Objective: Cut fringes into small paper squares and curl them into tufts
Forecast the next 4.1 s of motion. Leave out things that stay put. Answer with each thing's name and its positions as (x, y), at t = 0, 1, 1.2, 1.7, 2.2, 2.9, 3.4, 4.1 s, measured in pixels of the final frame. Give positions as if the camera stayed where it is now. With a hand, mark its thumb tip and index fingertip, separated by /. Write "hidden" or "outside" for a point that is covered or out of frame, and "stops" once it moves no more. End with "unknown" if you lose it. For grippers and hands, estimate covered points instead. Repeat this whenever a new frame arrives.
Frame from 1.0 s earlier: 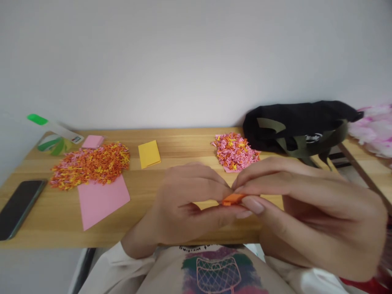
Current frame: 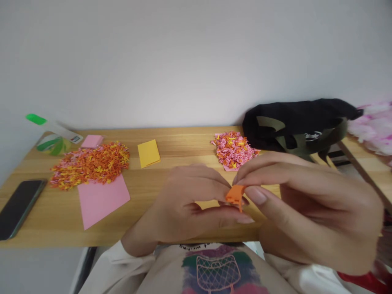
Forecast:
left hand: (260, 215)/(242, 218) (248, 198)/(247, 210) (250, 199)/(246, 212) (260, 212)/(248, 214) (260, 212)/(247, 214) (256, 213)/(245, 214) (256, 205)/(245, 209) (265, 211)/(244, 211)
right hand: (246, 184)/(244, 195) (246, 184)/(243, 197) (245, 182)/(242, 195) (246, 182)/(240, 195) (245, 182)/(240, 194) (245, 185)/(241, 194) (244, 184)/(240, 193) (244, 181)/(235, 192)

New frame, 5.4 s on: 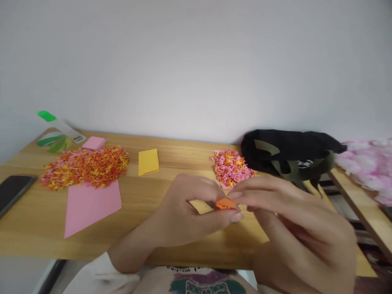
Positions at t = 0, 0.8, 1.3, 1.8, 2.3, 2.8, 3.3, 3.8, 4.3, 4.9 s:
fringed orange paper tuft: (225, 204) (234, 196) (241, 193) (238, 196) (234, 197) (234, 193) (234, 197) (233, 203) (233, 202) (233, 211)
left hand: (247, 215)/(235, 223) (239, 214)/(234, 215) (235, 203)/(236, 206) (245, 212)/(234, 208) (237, 205)/(235, 205) (234, 200)/(236, 203) (235, 201)/(237, 205) (243, 214)/(237, 211) (242, 214)/(240, 212) (243, 220)/(233, 220)
right hand: (254, 201)/(230, 201) (245, 200)/(244, 202) (246, 196)/(244, 195) (240, 200)/(241, 201) (237, 203)/(240, 203) (237, 200)/(235, 196) (238, 202)/(236, 201) (238, 203)/(232, 204) (238, 205)/(232, 207) (241, 211)/(234, 213)

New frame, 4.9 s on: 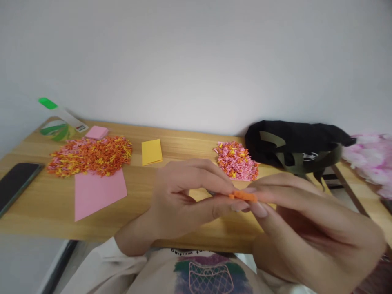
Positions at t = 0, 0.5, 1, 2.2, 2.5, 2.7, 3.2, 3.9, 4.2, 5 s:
fringed orange paper tuft: (243, 196) (236, 188) (232, 184) (210, 214) (195, 179) hidden hidden hidden hidden hidden
small orange paper square: hidden hidden hidden hidden hidden (187, 190) (187, 190) (189, 190) (193, 191) (216, 195)
blue-handled thread snips: (226, 208) (226, 208) (226, 208) (226, 208) (226, 208) (226, 208) (226, 208) (223, 203) (221, 200) (238, 204)
left hand: (253, 205)/(243, 205) (249, 198)/(233, 196) (254, 199)/(227, 195) (270, 226)/(240, 188) (253, 184)/(222, 154) (181, 150)/(176, 149) (59, 122)/(41, 103) (186, 189)/(187, 188) (194, 191)/(191, 184) (213, 193)/(208, 195)
right hand: (251, 197)/(246, 197) (242, 205)/(235, 193) (240, 206)/(233, 187) (203, 252)/(181, 197) (183, 210)/(187, 174) (188, 200)/(205, 156) (225, 187)/(227, 187) (225, 206)/(226, 205) (225, 200)/(224, 199) (234, 192)/(219, 199)

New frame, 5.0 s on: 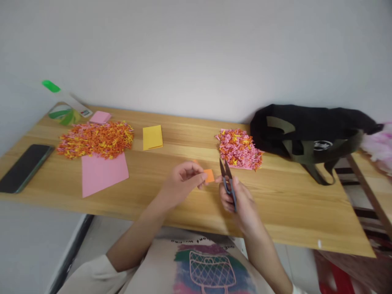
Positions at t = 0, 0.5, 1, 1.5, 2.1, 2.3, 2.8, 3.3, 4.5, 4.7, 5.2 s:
blue-handled thread snips: (228, 182) (216, 188) (216, 191) (213, 189) (209, 186) (208, 185) (207, 185) (205, 187) stops
left hand: (208, 176)/(203, 178) (208, 171)/(206, 177) (207, 172)/(203, 178) (205, 171)/(202, 178) (204, 169)/(201, 176) (203, 168)/(201, 175) (204, 169)/(201, 175) (204, 170)/(203, 177) (203, 173)/(204, 180) stops
right hand: (230, 176)/(216, 184) (221, 186)/(212, 198) (220, 187)/(213, 199) (218, 187)/(213, 200) (217, 188)/(211, 199) (216, 188)/(211, 200) (216, 186)/(211, 200) (215, 187)/(210, 201) (215, 190)/(210, 204) stops

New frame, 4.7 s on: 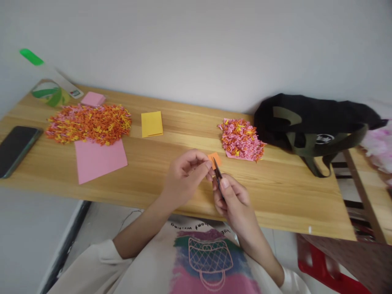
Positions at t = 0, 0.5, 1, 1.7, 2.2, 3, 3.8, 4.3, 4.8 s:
small orange paper square: (214, 160) (214, 160) (205, 154) (225, 170) (211, 160) (213, 162) (212, 161) (213, 162) (206, 166)
blue-handled thread snips: (218, 175) (218, 175) (229, 183) (244, 162) (228, 173) (219, 176) (220, 178) (219, 177) (231, 159)
left hand: (211, 163)/(212, 170) (212, 162)/(211, 169) (203, 154)/(202, 162) (217, 170)/(214, 179) (211, 160)/(212, 175) (213, 162)/(209, 182) (213, 159)/(212, 176) (213, 161)/(213, 179) (210, 164)/(207, 180)
right hand: (221, 178)/(215, 192) (221, 179)/(216, 193) (229, 181)/(218, 188) (229, 165)/(225, 175) (234, 170)/(217, 186) (224, 176)/(212, 197) (225, 176)/(212, 199) (223, 177)/(213, 200) (223, 162)/(214, 171)

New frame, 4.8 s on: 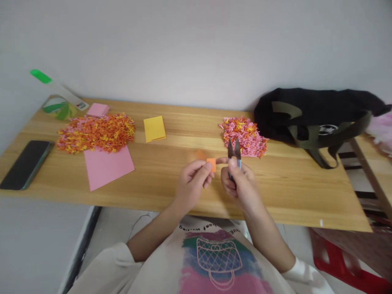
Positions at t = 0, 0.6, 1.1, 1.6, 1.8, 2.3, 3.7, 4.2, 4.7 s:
small orange paper square: (211, 165) (214, 170) (213, 172) (214, 173) (214, 174) (215, 177) (217, 172) (219, 171) (221, 170)
blue-handled thread snips: (235, 157) (225, 159) (222, 160) (223, 161) (223, 161) (225, 163) (226, 160) (229, 160) (231, 160)
left hand: (214, 162)/(212, 179) (37, 161)/outside (36, 160)/(19, 170) (39, 160)/(32, 166) (40, 159)/(34, 164) (43, 161)/(28, 164) (41, 162)/(21, 159) (37, 167)/outside (31, 172)/(8, 169)
right hand: (226, 160)/(218, 170) (213, 165)/(219, 170) (210, 166)/(219, 172) unknown

